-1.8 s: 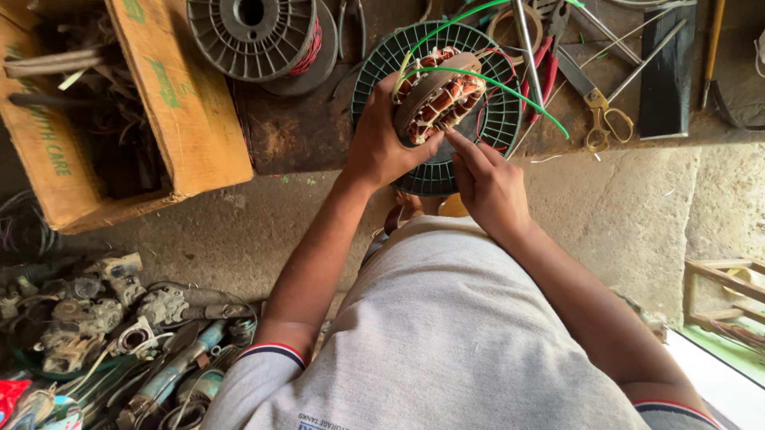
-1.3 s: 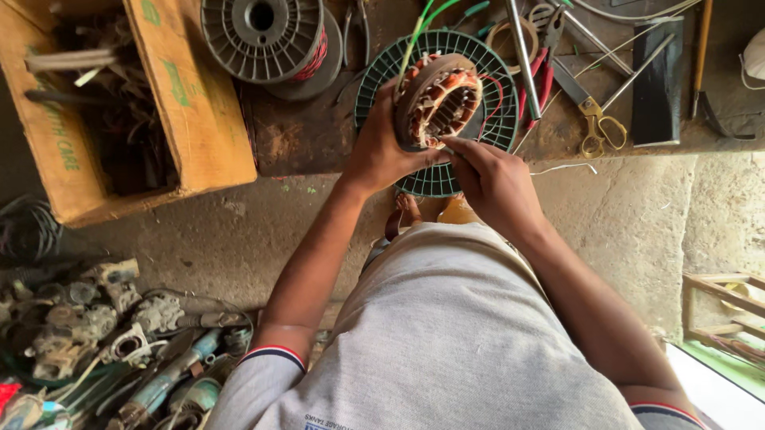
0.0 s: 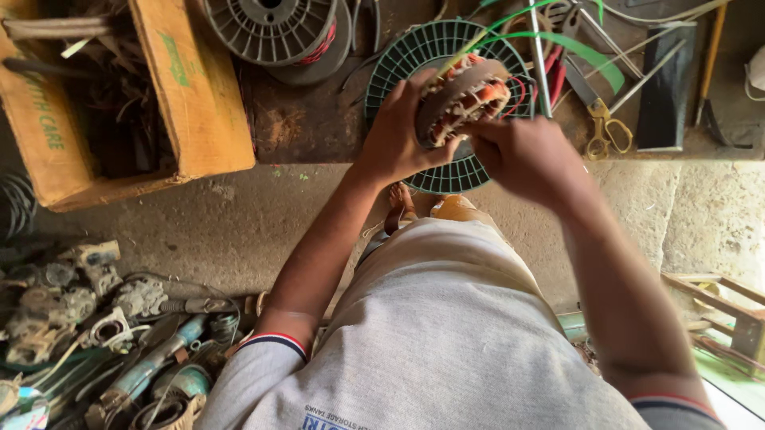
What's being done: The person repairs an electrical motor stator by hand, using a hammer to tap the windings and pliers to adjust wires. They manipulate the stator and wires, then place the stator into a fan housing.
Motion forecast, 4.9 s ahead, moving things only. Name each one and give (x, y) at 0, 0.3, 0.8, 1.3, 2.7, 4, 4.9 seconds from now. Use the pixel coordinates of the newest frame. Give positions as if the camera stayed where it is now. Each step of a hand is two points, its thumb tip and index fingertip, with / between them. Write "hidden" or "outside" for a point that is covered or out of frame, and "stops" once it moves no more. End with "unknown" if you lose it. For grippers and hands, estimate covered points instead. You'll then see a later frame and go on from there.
motor stator with copper windings and green leads: (463, 100) (459, 95) (460, 94) (462, 93) (451, 88) (449, 93) (450, 83)
left hand: (460, 143)/(438, 72) (466, 149)/(428, 60) (466, 137)/(428, 61) (469, 138)/(430, 61) (458, 136)/(424, 68) (455, 138)/(420, 66) (444, 138)/(419, 68)
right hand: (474, 136)/(463, 136) (483, 161)/(476, 137) (477, 162)/(475, 136) (476, 163)/(472, 136) (473, 160)/(468, 135) (471, 161)/(465, 137) (463, 135)/(453, 126)

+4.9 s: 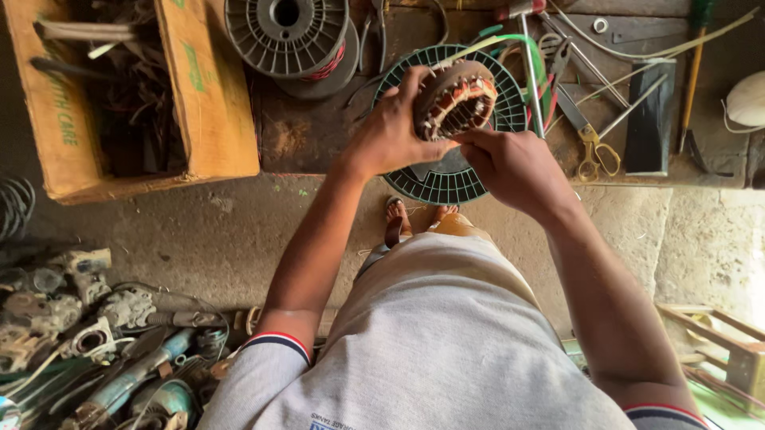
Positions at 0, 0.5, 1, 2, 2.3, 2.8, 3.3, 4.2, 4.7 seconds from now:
left hand: (449, 152)/(427, 85) (458, 151)/(422, 78) (459, 155)/(437, 73) (462, 153)/(429, 73) (460, 153)/(429, 73) (455, 152)/(429, 71) (458, 152)/(425, 73) (463, 157)/(431, 69) (460, 157)/(441, 71)
right hand: (467, 149)/(457, 141) (473, 171)/(469, 149) (465, 153)/(457, 141) (472, 170)/(467, 151) (474, 167)/(468, 148) (466, 154)/(460, 141) (477, 178)/(474, 158) (475, 169)/(470, 151) (471, 145)/(464, 147)

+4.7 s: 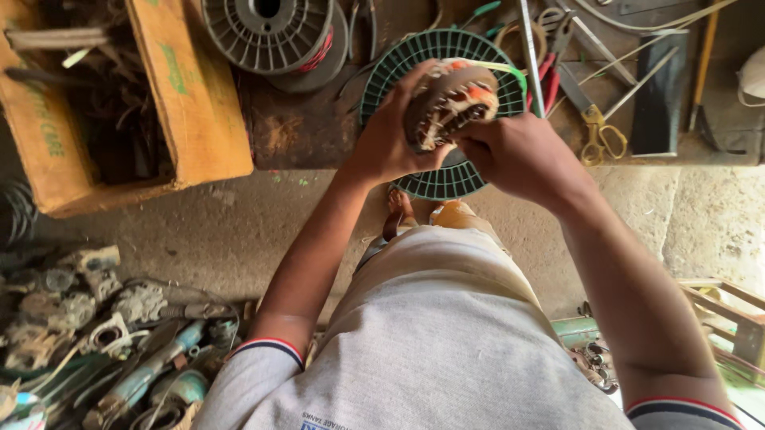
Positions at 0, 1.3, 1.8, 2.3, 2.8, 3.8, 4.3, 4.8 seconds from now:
motor stator with copper windings and green leads: (451, 104) (446, 101) (443, 97) (444, 98) (446, 99) (438, 101) (445, 89) (439, 105)
left hand: (450, 152)/(425, 64) (455, 148)/(416, 61) (457, 155)/(409, 72) (454, 141)/(411, 73) (453, 141)/(414, 75) (449, 146)/(409, 85) (452, 144)/(411, 63) (450, 144)/(408, 84)
right hand: (461, 139)/(454, 141) (458, 157)/(454, 143) (463, 161)/(457, 141) (462, 162)/(460, 141) (464, 159)/(458, 136) (465, 159)/(458, 140) (458, 147)/(449, 135) (470, 161)/(462, 142)

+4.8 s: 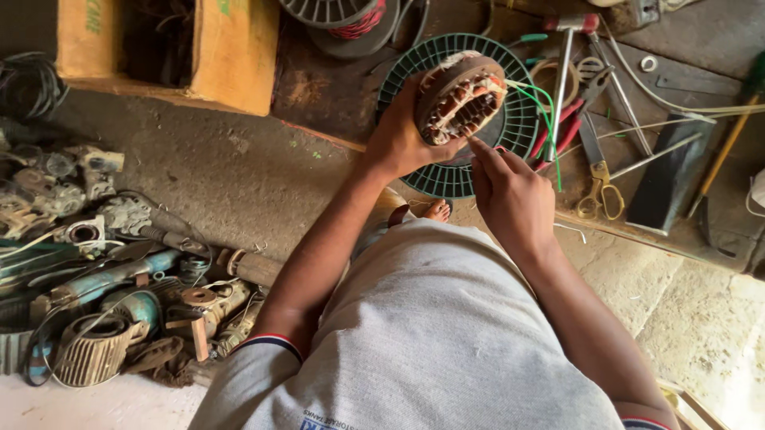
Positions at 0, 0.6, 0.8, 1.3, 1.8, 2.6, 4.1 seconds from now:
right hand: (474, 161)/(471, 140) (469, 160)/(467, 131) (472, 150)/(465, 139) (478, 164)/(476, 142) (472, 160)/(470, 139) (469, 143)/(460, 134) (470, 142)/(461, 138)

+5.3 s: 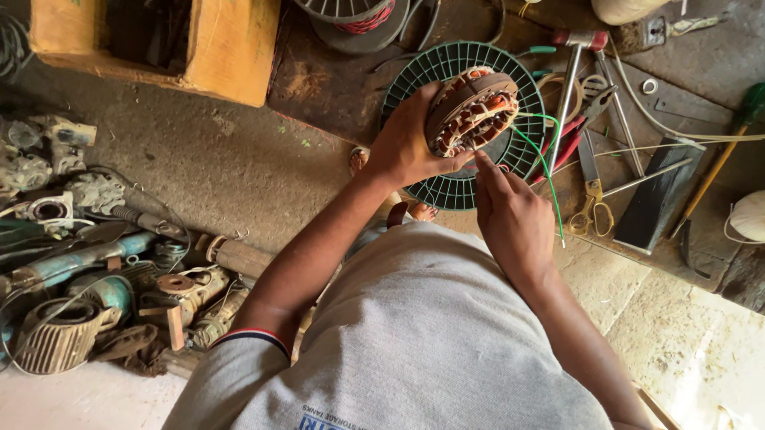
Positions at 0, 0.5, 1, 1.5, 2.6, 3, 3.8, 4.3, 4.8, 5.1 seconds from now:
right hand: (477, 180)/(479, 152) (474, 155)/(466, 147) (476, 182)/(475, 158) (476, 184)/(476, 160) (470, 155)/(464, 149) (473, 181)/(472, 157) (470, 167)/(469, 143) (480, 184)/(478, 164) (476, 178)/(476, 151) (473, 179)/(471, 152)

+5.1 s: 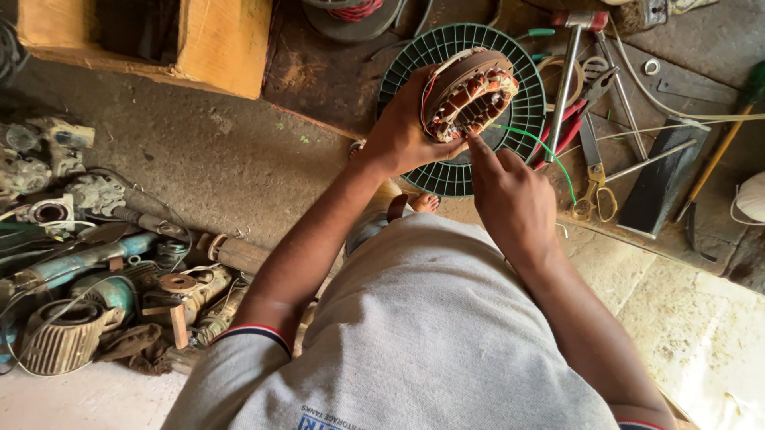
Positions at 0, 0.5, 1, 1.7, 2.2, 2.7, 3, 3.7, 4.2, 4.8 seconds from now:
left hand: (470, 143)/(447, 67) (472, 137)/(452, 51) (468, 138)/(447, 60) (464, 137)/(451, 62) (464, 143)/(442, 59) (464, 145)/(443, 62) (462, 143)/(445, 62) (463, 149)/(442, 66) (462, 150)/(443, 66) (469, 136)/(451, 71)
right hand: (474, 163)/(470, 136) (479, 152)/(474, 132) (477, 158)/(475, 134) (472, 132)/(466, 126) (484, 163)/(481, 138) (476, 158)/(474, 135) (467, 146)/(462, 125) (480, 164)/(480, 140) (468, 165)/(468, 140) (477, 158)/(476, 135)

